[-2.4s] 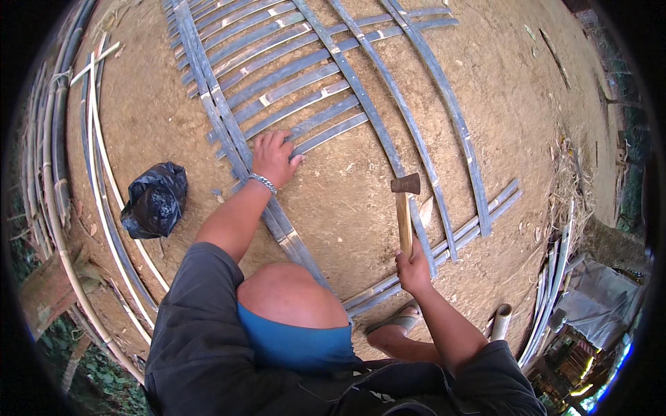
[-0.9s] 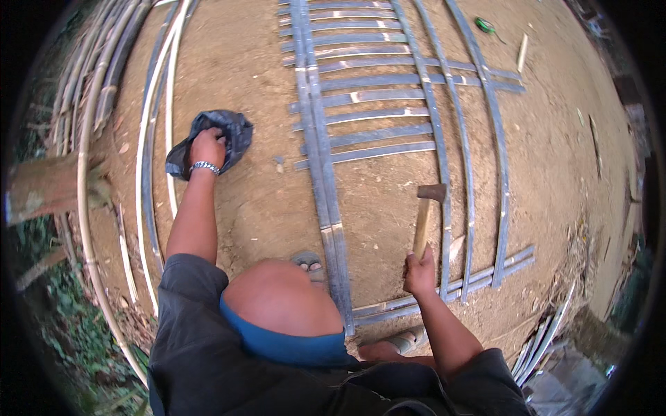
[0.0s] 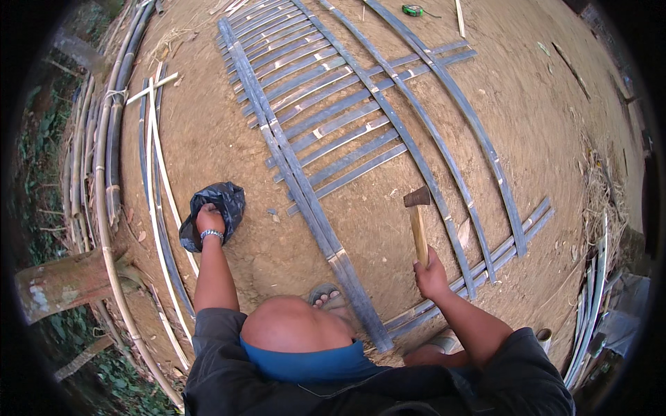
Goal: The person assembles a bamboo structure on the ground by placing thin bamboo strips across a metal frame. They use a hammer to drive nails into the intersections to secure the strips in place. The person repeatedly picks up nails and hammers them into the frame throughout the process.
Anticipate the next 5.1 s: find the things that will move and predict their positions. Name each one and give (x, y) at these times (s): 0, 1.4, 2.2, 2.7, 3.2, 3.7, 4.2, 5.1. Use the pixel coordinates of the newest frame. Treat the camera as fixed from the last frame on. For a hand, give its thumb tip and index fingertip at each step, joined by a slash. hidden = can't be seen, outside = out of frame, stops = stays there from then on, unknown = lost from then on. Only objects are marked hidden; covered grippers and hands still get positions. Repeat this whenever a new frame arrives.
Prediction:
wooden-handled hatchet: (418, 224) (420, 212) (428, 201) (434, 213) (458, 194) (443, 191) (447, 169) (444, 168)
small metal nail: hidden (384, 243) (392, 240) (377, 238) (376, 227) hidden hidden hidden
left hand: (216, 210)/(212, 204) (384, 251)/(385, 241) (388, 241)/(392, 241) (384, 244)/(379, 243) (379, 230)/(373, 227) (391, 149)/(389, 145) (393, 144)/(394, 141) (364, 169)/(364, 165)
right hand: (414, 264)/(421, 247) (391, 258)/(397, 250) (393, 246)/(402, 235) (418, 246)/(424, 240) (447, 226)/(456, 223) (434, 223)/(441, 218) (432, 196)/(437, 197) (428, 197)/(437, 194)

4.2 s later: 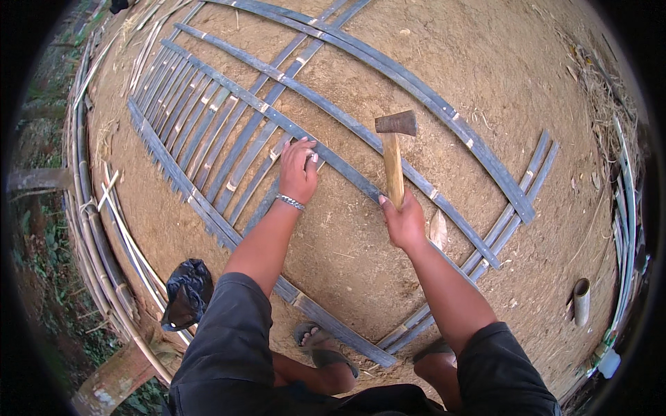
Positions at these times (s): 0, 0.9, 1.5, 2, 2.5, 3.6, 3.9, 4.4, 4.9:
wooden-handled hatchet: (392, 156) (389, 156) (379, 157) stops
left hand: (313, 157)/(312, 154) (296, 198)/(292, 196) (293, 202)/(291, 199) (293, 197)/(289, 195) stops

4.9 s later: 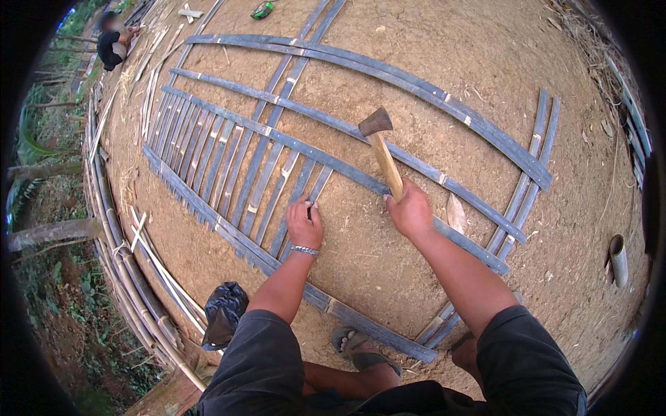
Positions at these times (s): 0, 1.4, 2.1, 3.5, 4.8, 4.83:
wooden-handled hatchet: (383, 154) (408, 154) (400, 158) (365, 167) (368, 178) (365, 177)
left hand: (314, 206)/(309, 204) (317, 211)/(314, 207) (337, 163)/(334, 163) stops
right hand: (388, 199)/(400, 185) (397, 194)/(414, 183) (394, 198)/(411, 195) (378, 206)/(378, 177) (382, 212)/(382, 183) (384, 213)/(383, 185)

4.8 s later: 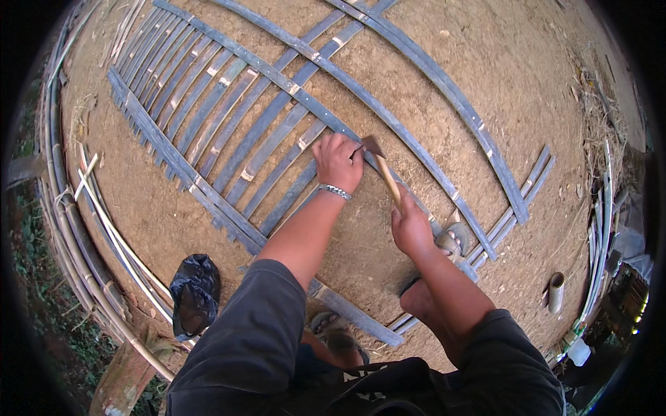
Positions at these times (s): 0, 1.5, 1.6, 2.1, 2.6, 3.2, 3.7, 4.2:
wooden-handled hatchet: (384, 170) (395, 166) (392, 172) (424, 181) (391, 169) (380, 174) (394, 175) (431, 201)
left hand: (362, 148)/(359, 148) (347, 169)/(346, 137) stops
right hand: (394, 210)/(400, 183) (397, 210)/(404, 180) (396, 208)/(405, 181) (400, 209)/(415, 181) (387, 207)/(397, 185) (377, 212)/(389, 191) (382, 209)/(393, 190) (387, 209)/(400, 187)

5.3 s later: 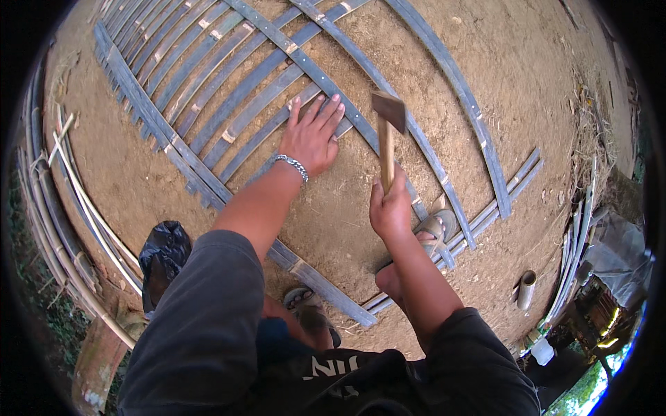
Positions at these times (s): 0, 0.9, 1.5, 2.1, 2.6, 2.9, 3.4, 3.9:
wooden-handled hatchet: (387, 138) (434, 217) (388, 240) (391, 246) (389, 246) (391, 245) (386, 246) (313, 247)
left hand: (330, 141)/(339, 108) (334, 124)/(339, 95) (228, 200)/(217, 194) (227, 203)/(216, 189) (228, 204)/(215, 194) (241, 220)/(232, 211) (240, 218)/(230, 209) (282, 275)/(280, 263)
right hand: (377, 181)/(391, 162) (416, 250)/(429, 238) (416, 261)/(414, 243) (407, 272)/(412, 255) (406, 271)/(410, 255) (407, 270)/(410, 254) (404, 270)/(408, 253) (339, 279)/(337, 252)

